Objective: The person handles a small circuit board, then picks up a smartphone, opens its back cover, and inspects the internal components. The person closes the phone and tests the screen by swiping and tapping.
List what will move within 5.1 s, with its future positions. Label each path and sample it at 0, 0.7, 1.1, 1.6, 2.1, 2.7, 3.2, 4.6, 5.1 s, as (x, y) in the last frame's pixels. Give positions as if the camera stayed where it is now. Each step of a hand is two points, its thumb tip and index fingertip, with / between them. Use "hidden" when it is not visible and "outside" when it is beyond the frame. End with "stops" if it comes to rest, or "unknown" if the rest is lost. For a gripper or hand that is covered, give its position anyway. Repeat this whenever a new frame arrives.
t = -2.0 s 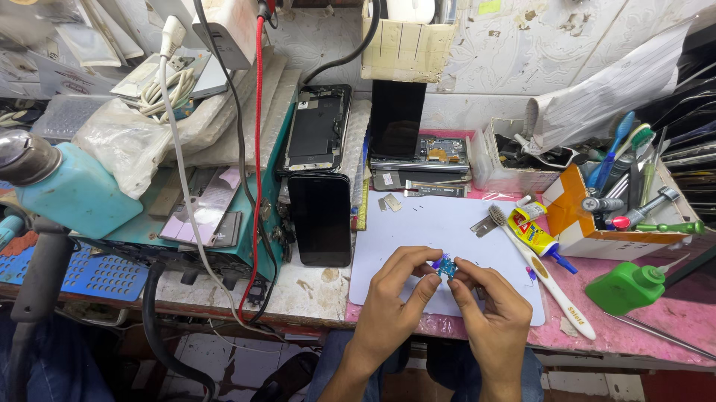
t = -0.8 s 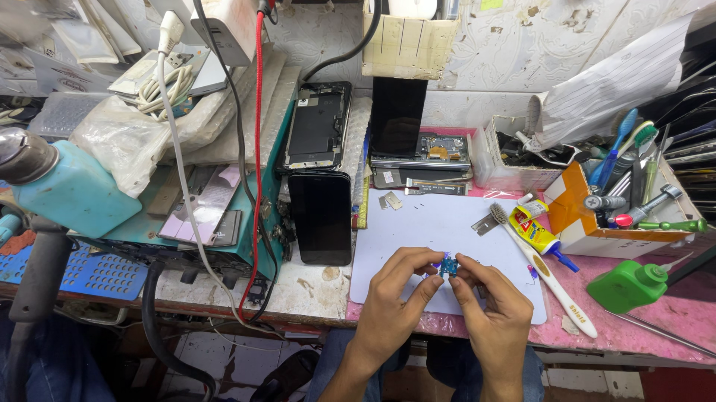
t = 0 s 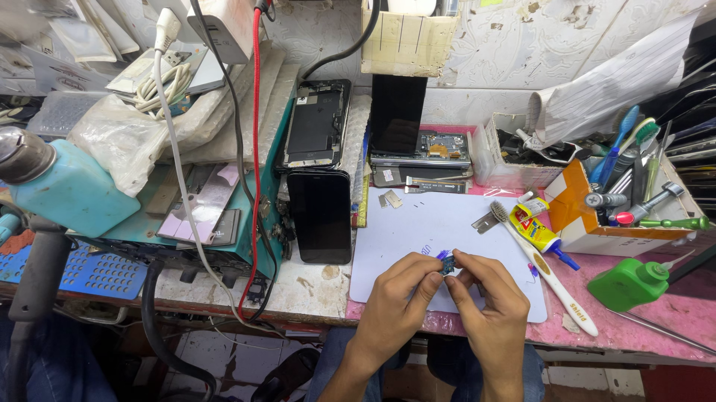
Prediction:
left hand: (444, 273)/(445, 267) (442, 273)/(444, 254) (441, 273)/(444, 256) (440, 271)/(444, 254) (439, 273)/(445, 250) (440, 276)/(440, 262) stops

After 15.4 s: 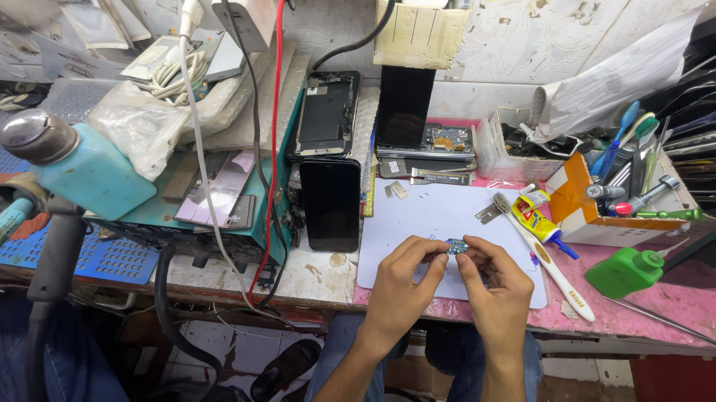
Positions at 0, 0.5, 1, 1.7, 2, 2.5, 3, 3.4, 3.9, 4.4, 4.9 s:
left hand: (445, 259)/(446, 248) (445, 261)/(445, 248) (445, 259)/(445, 251) (445, 257)/(449, 252) (444, 247)/(446, 244) (445, 252)/(446, 253) (450, 245)/(451, 251) (452, 249)/(450, 251) (447, 258)/(444, 256) (443, 257)/(447, 254) (442, 262)/(449, 238)

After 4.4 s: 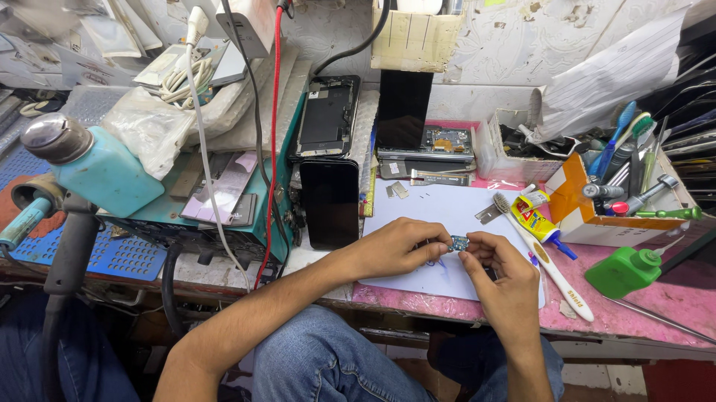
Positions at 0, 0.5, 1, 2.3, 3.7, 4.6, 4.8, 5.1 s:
left hand: (445, 252)/(449, 249) (443, 256)/(450, 233) (443, 257)/(447, 236) (444, 239)/(442, 247) (442, 244)/(440, 240) (444, 255)/(446, 233) stops

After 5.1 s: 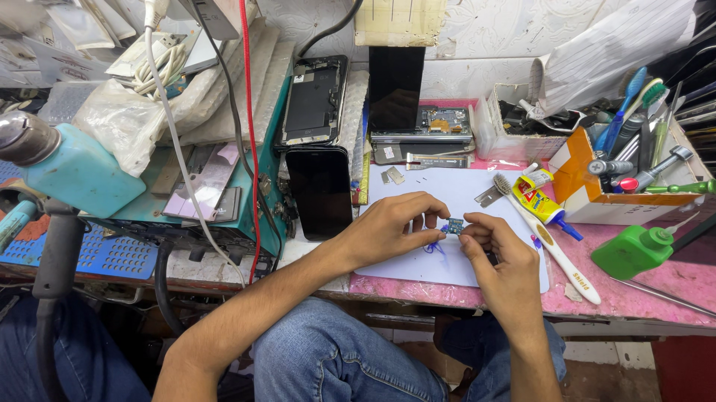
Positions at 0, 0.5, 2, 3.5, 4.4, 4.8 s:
small blue circuit board: (455, 226) (451, 223) (441, 233) (429, 216) (431, 222) (432, 223)
tiny black phone part: (491, 258) hidden (486, 248) (450, 230) (447, 231) (443, 236)
left hand: (440, 239)/(445, 216) (439, 236)/(444, 214) (435, 245)/(439, 228) (431, 223)/(432, 208) (432, 231)/(436, 223) (430, 230)/(436, 223)
right hand: (465, 239)/(469, 218) (475, 233)/(482, 213) (496, 257)/(491, 238) (453, 236)/(455, 224) (454, 233)/(455, 231) (449, 244)/(447, 234)

